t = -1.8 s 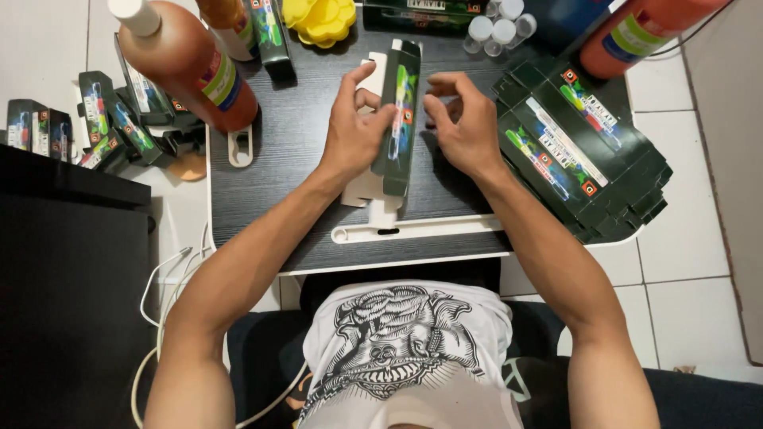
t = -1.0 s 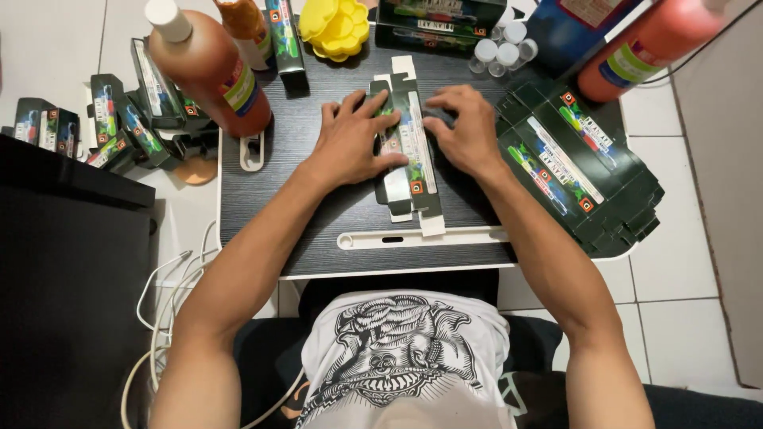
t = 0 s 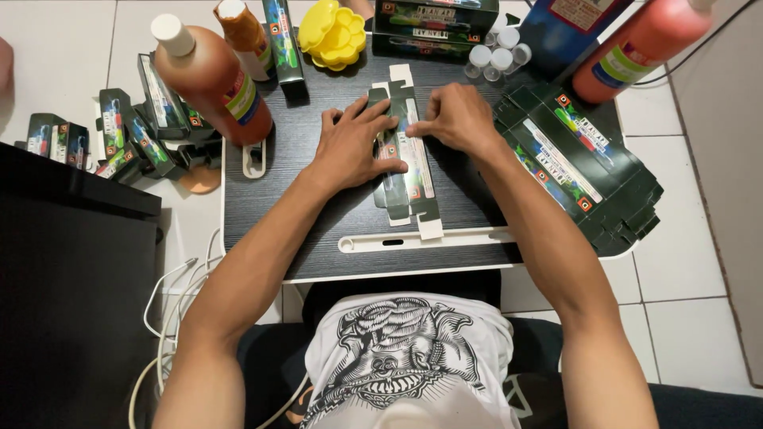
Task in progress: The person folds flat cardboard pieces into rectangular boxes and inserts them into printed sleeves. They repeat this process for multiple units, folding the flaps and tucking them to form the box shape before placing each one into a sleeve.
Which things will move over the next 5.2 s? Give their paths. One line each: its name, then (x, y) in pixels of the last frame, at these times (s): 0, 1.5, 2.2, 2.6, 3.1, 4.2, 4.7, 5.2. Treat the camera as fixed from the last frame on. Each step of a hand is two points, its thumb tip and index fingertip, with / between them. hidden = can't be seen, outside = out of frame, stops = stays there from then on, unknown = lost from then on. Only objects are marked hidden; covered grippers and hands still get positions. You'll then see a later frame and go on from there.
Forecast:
dark green printed cardboard box blank: (405, 153) (406, 154) (406, 155) (406, 156) (406, 154) (430, 120) (388, 135) (374, 152)
left hand: (407, 171)/(396, 122) (414, 193)/(401, 127) (411, 193)/(404, 126) (410, 193)/(403, 127) (417, 192)/(402, 106) (398, 207)/(425, 126) (401, 175)/(390, 171) (399, 139)/(370, 90)
right hand: (404, 134)/(437, 126) (420, 201)/(447, 182) (410, 137)/(442, 121) (407, 108)/(447, 109) (409, 88)/(440, 107) (474, 91)/(450, 76) (484, 43)/(487, 26) (396, 126)/(403, 101)

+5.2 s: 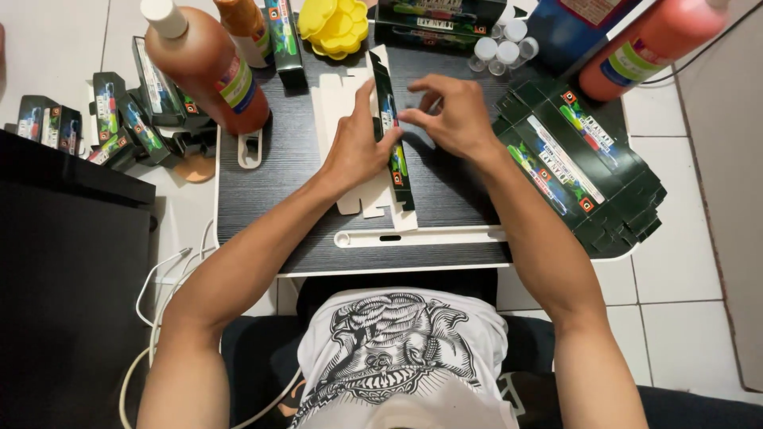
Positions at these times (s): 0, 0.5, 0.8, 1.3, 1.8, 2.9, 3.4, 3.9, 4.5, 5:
dark green printed cardboard box blank: (374, 143) (381, 149) (392, 153) (389, 153) (389, 153) (389, 152) (389, 151) (389, 151) (387, 152) (379, 160)
left hand: (401, 131)/(372, 79) (405, 160)/(392, 114) (421, 178)/(406, 113) (414, 179)/(398, 108) (411, 177)/(397, 113) (410, 194)/(397, 116) (407, 193)/(400, 109) (409, 192)/(392, 100) (408, 191)/(391, 99) (403, 140)/(408, 95)
right hand: (397, 118)/(406, 91) (405, 104)/(418, 89) (405, 85)/(426, 93) (399, 109)/(432, 110) (411, 152)/(441, 153) (411, 172)/(433, 146) (398, 111)/(434, 103) (395, 85)/(437, 96) (419, 199)/(442, 162) (411, 140)/(409, 130)

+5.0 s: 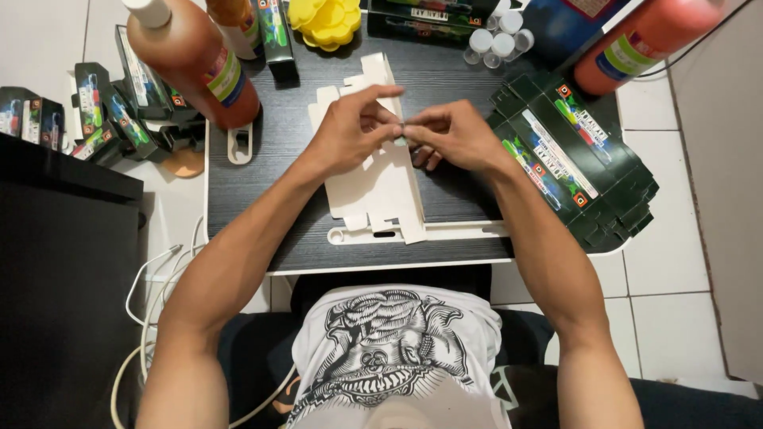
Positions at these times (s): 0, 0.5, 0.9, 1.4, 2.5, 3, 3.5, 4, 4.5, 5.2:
dark green printed cardboard box blank: (372, 155) (378, 149) (378, 150) (395, 93) (410, 135) (394, 165) (390, 158) (391, 162) (392, 148) (397, 144)
left hand: (397, 135)/(402, 89) (404, 135)/(415, 117) (403, 136)/(410, 113) (359, 69)/(291, 19) (410, 197)/(406, 176) (379, 109)/(382, 90) (394, 124)/(375, 119) (372, 104)/(368, 102) (361, 107)/(360, 103) (386, 139)/(382, 125)
right hand: (405, 135)/(402, 124) (418, 132)/(422, 130) (417, 142)/(422, 136) (446, 90)/(458, 100) (465, 97)/(455, 72) (446, 80)/(439, 64) (406, 135)/(413, 105) (406, 140)/(413, 75) (424, 105)/(416, 97) (411, 129)/(390, 119)

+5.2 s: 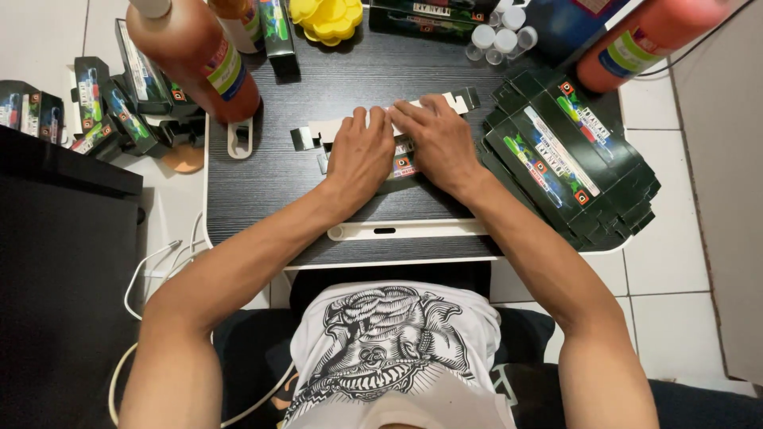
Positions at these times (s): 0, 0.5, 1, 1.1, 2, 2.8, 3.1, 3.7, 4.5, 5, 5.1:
left hand: (386, 135)/(382, 121) (391, 141)/(366, 121) (398, 146)/(354, 141) (402, 152)/(350, 123) (386, 150)/(360, 141) (371, 103)/(362, 84) (376, 122)/(360, 86) (363, 105)/(365, 105) (400, 154)/(391, 109) (404, 159)/(365, 121) (404, 159)/(357, 119)
right hand: (411, 125)/(390, 115) (419, 129)/(406, 109) (419, 128)/(429, 108) (418, 132)/(423, 104) (432, 125)/(415, 106) (434, 94)/(438, 85) (436, 87)/(441, 85) (443, 87)/(434, 94) (393, 162)/(394, 105) (432, 125)/(431, 102) (434, 123)/(433, 102)

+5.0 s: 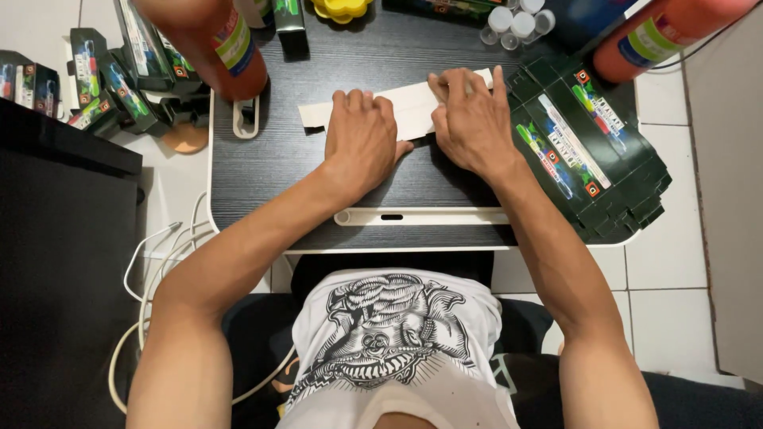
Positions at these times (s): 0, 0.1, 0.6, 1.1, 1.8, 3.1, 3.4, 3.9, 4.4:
dark green printed cardboard box blank: (405, 114) (407, 113) (410, 114) (400, 114) (413, 106) (385, 86) (389, 81) (389, 75) (387, 71)
left hand: (414, 145)/(374, 104) (413, 145)/(367, 102) (412, 148)/(352, 94) (415, 149)/(396, 88) (396, 122)/(361, 103) (412, 144)/(404, 83) (420, 142)/(386, 118) (389, 109)/(391, 73) (404, 117)/(401, 116)
right hand: (444, 110)/(443, 87) (446, 109)/(445, 86) (449, 108)/(457, 64) (431, 131)/(406, 71) (462, 79)/(462, 40) (424, 144)/(432, 84) (440, 129)/(430, 101) (435, 93)/(433, 92) (422, 115)/(421, 109)

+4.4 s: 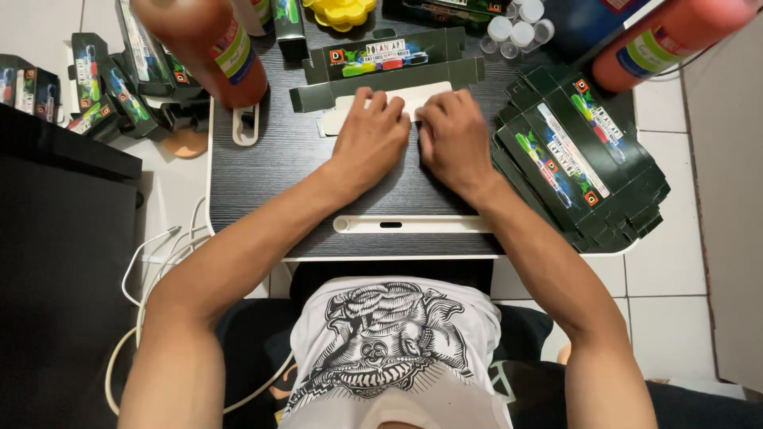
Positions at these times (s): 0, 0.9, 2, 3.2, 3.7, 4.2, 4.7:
left hand: (404, 124)/(401, 123) (364, 141)/(360, 140) (398, 121)/(401, 118) (411, 136)/(400, 138) (405, 151)/(362, 128) (373, 165)/(343, 138) (412, 150)/(373, 134)
right hand: (421, 123)/(420, 116) (459, 136)/(445, 117) (443, 122)/(446, 114) (417, 128)/(438, 124) (418, 132)/(455, 104) (445, 123)/(475, 100) (433, 118)/(469, 97)

